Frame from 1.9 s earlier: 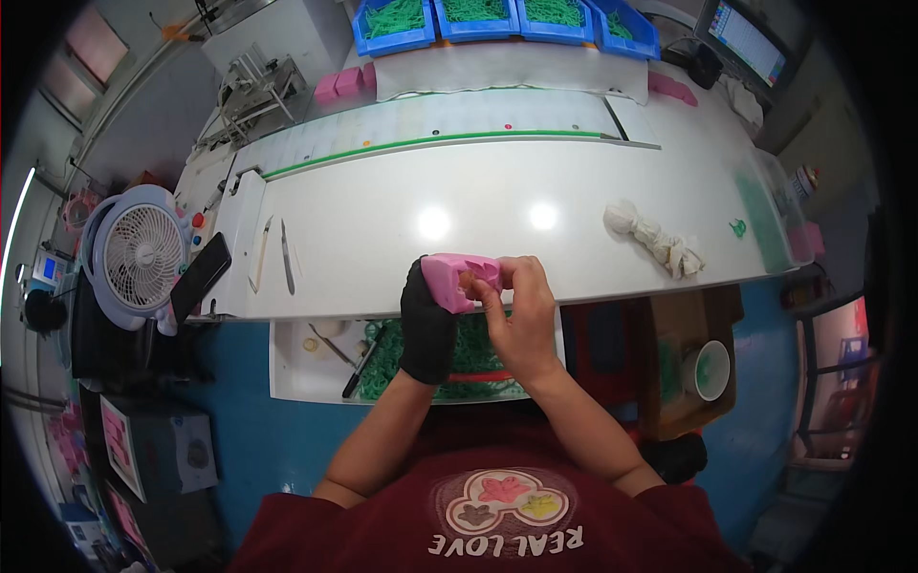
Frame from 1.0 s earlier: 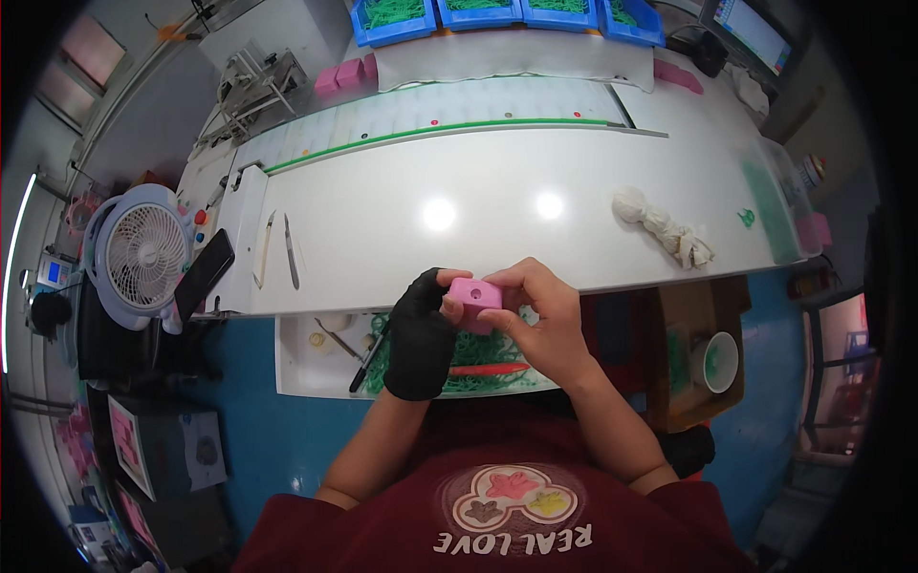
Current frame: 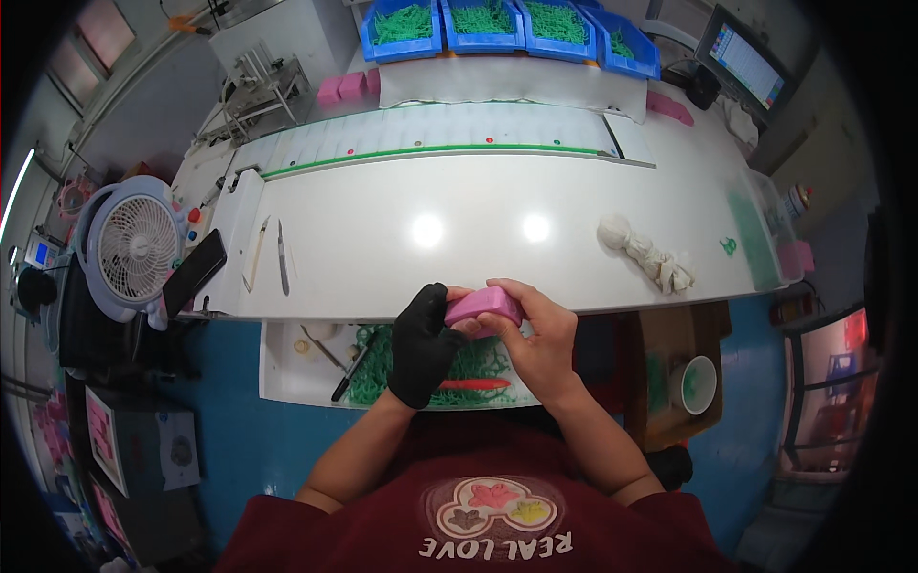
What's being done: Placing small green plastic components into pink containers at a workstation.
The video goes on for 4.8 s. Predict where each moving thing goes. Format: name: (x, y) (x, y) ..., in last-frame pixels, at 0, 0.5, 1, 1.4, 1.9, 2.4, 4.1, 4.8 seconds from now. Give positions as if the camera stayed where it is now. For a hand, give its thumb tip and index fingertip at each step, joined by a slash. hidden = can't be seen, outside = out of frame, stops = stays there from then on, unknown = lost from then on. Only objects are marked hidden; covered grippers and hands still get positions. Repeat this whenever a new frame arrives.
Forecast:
pink silicone mold: (483, 308) (473, 319) (469, 294) (467, 289) (474, 306) (298, 139) hidden hidden
row of pink silicone molds: hidden hidden hidden hidden hidden hidden (649, 104) (652, 163)
left hand: (481, 324)/(470, 300) (437, 283)/(472, 299) (471, 301)/(458, 277) (465, 297)/(454, 281) (485, 356)/(488, 259) (296, 164)/(301, 122) (595, 109)/(594, 103) (635, 189)/(612, 155)
right hand: (487, 310)/(497, 283) (490, 330)/(477, 297) (481, 299)/(490, 281) (472, 300)/(486, 267) (504, 282)/(492, 280) (561, 281)/(561, 273) (655, 100)/(670, 100) (680, 149)/(696, 144)

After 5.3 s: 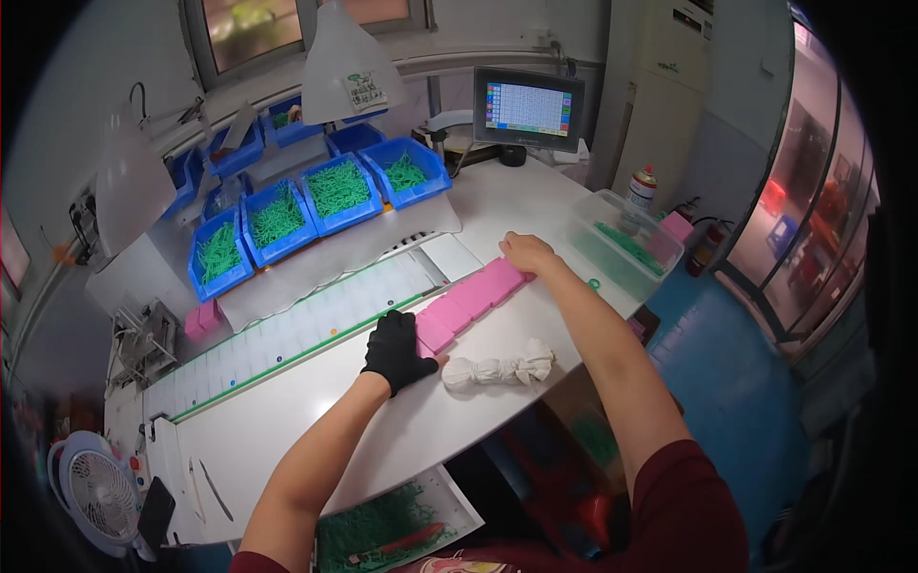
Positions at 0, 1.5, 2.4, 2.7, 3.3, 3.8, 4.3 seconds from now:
row of pink silicone molds: (466, 302) (301, 421) stops
pink silicone mold: hidden (370, 491) (377, 494) (385, 492) (354, 518) (367, 520) (359, 530)
left hand: (441, 364)/(410, 324) (393, 501)/(360, 472) (384, 513)/(357, 488) (379, 512)/(354, 485) (338, 539)/(333, 497) (375, 541)/(347, 501) (398, 548)/(341, 514)
right hand: (502, 247)/(512, 246) (393, 522)/(362, 473) (387, 497)/(375, 488) (383, 502)/(380, 490) (380, 510)/(368, 513) (387, 518)/(397, 527) (382, 521)/(378, 515)

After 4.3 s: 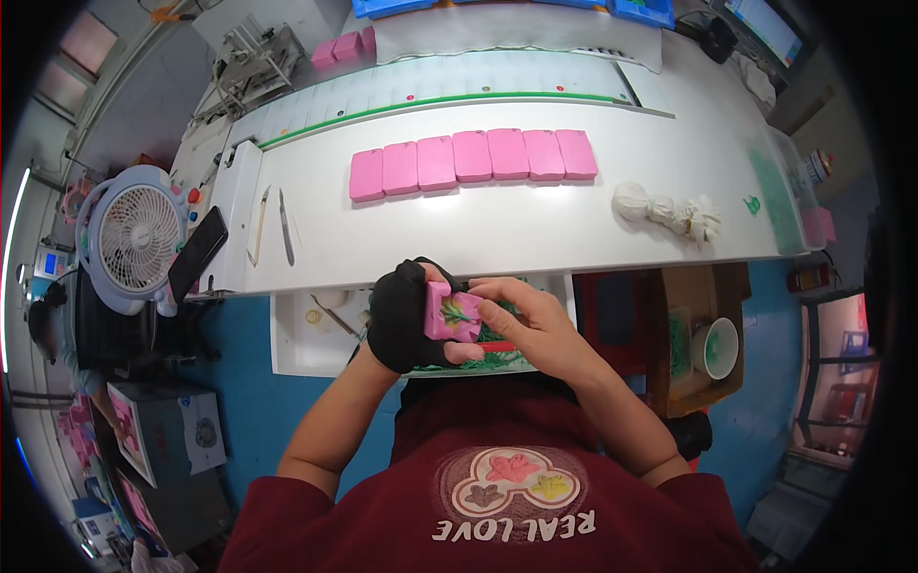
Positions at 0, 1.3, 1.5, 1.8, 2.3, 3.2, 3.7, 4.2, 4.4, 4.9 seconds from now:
pink silicone mold: (452, 314) (431, 301) (403, 278) (384, 286) (395, 287) (379, 271) (428, 266) (420, 260) (442, 251) (494, 242)
green branched plastic piece: (459, 312) (462, 295) (466, 293) (464, 297) (464, 300) (461, 282) outside hidden hidden hidden
left hand: (487, 354)/(439, 287) (459, 315)/(444, 257) (395, 277)/(410, 254) (437, 288)/(438, 262) (446, 297)/(446, 270) (409, 266)/(431, 254) (436, 263)/(436, 268) (432, 269)/(436, 267) (463, 298)/(450, 249) (489, 270)/(472, 219)
right hand: (483, 313)/(475, 305) (477, 304)/(479, 307) (483, 303)/(481, 304) (490, 308)/(492, 302) (491, 309)/(494, 303) (488, 294)/(491, 287) outside outside outside (652, 242)/(636, 191)

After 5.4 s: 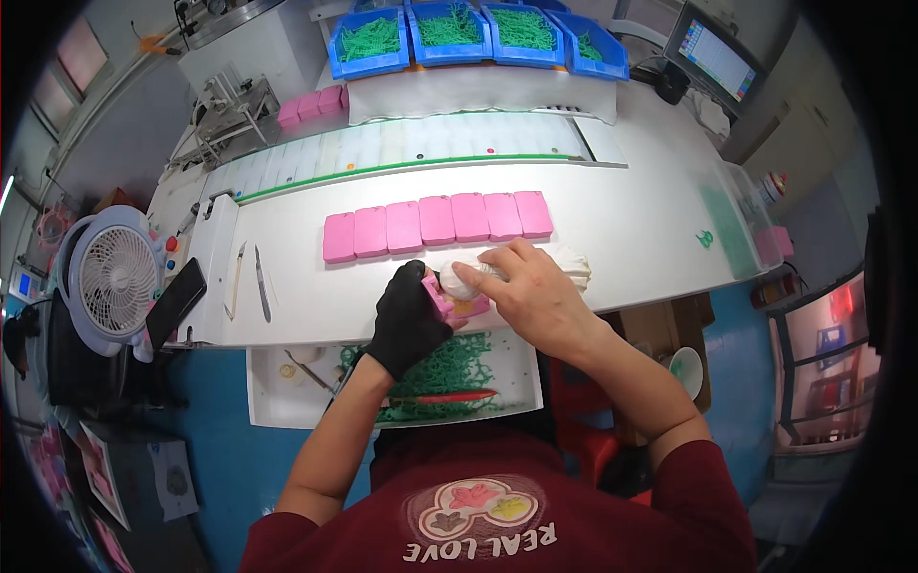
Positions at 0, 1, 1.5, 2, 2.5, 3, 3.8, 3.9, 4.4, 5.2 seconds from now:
pink silicone mold: (453, 299) (461, 309) (388, 173) (465, 138) (490, 126) (393, 139) stops
pink silicone mold: (534, 213) (534, 213) (534, 213) (534, 213) (534, 213) (537, 207) (467, 310) (469, 316) (476, 310) (427, 365)
white tied cloth pouch: (516, 272) (599, 262) stops
green branched plastic piece: hidden hidden hidden hidden hidden hidden hidden hidden (488, 308) (431, 364)
left hand: (457, 319)/(432, 288) (451, 298)/(451, 272) (389, 206)/(391, 157) (468, 162)/(469, 128) (503, 152)/(479, 110) (529, 249)/(532, 181) (465, 337)/(455, 307) (464, 335)/(459, 310) (445, 322)/(443, 292) (444, 397)/(409, 335)
right hand: (496, 296)/(462, 272) (470, 296)/(471, 294) (509, 300)/(499, 292) (530, 315)/(521, 308) (562, 324)/(556, 317) (547, 328)/(535, 324) (477, 322)/(465, 302) (478, 320)/(464, 305) (495, 308)/(482, 299) (461, 355)/(454, 364)

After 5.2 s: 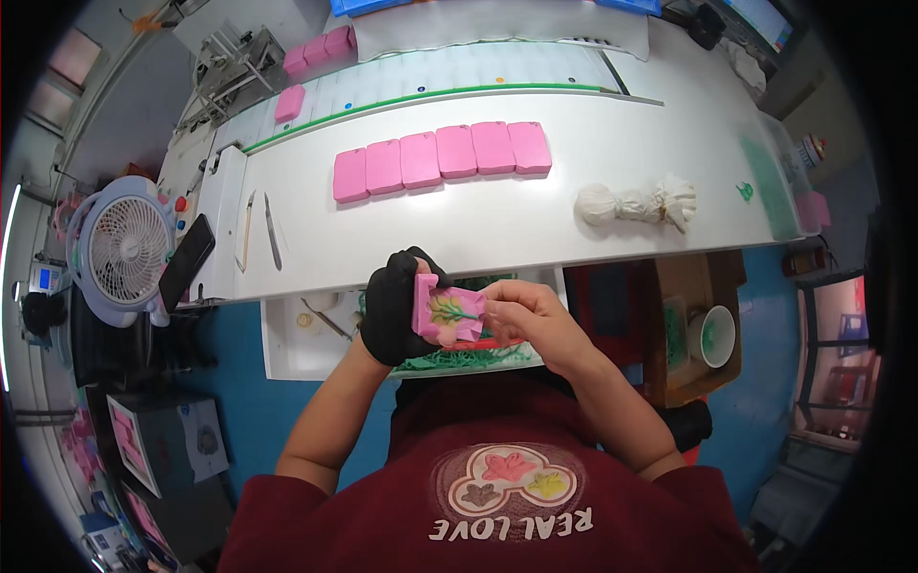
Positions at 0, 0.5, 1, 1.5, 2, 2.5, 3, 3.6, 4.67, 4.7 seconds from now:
pink silicone mold: (448, 312) (450, 320) (445, 314) (425, 301) (421, 283) (420, 270) (396, 236) (365, 213) (449, 185) (451, 174)
green branched plastic piece: (452, 311) (457, 315) (456, 310) (460, 315) (444, 286) (447, 263) (498, 44) hidden hidden hidden
left hand: (465, 349)/(428, 279) (472, 355)/(430, 286) (473, 352)/(422, 285) (404, 325)/(445, 267) (411, 313)/(437, 257) (457, 285)/(423, 234) (406, 243)/(406, 225) (363, 209)/(434, 217) (478, 248)/(452, 199) (474, 239)/(450, 190)
right hand: (485, 301)/(477, 311) (473, 322)/(472, 326) (482, 316)/(469, 311) (476, 306)/(472, 300) (464, 296)/(466, 294) (461, 275)/(464, 280) (516, 55)/(519, 57) outside (482, 206)/(486, 205) (488, 203)/(488, 199)

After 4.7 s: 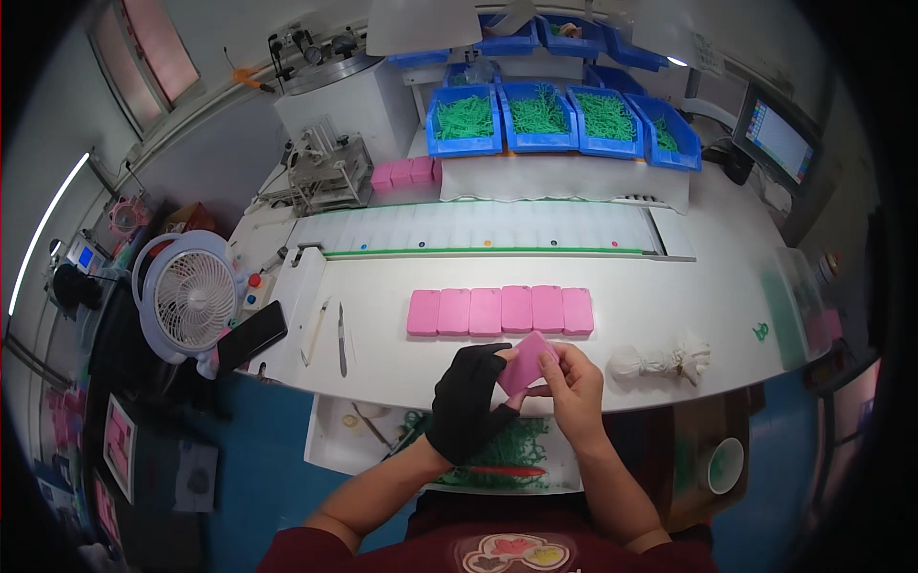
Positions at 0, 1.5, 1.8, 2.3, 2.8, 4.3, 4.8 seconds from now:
pink silicone mold: (528, 364) (400, 273) stops
pink silicone mold: (578, 309) (546, 382) (526, 409) (542, 399) (502, 415) (479, 433) (491, 422)
green branched plastic piece: hidden hidden hidden hidden (504, 415) (501, 450) (492, 422)
left hand: (519, 386)/(508, 346) (547, 410)/(559, 359) (529, 437)/(530, 380) (537, 420)/(533, 393) (516, 433)/(491, 386) (455, 428)/(508, 407) (489, 450)/(506, 385)
right hand: (536, 359)/(536, 354) (582, 399)/(560, 397) (544, 404)/(527, 393) (550, 404)/(534, 390) (523, 416)/(505, 417) (518, 444)/(514, 440) (508, 431)/(509, 429)

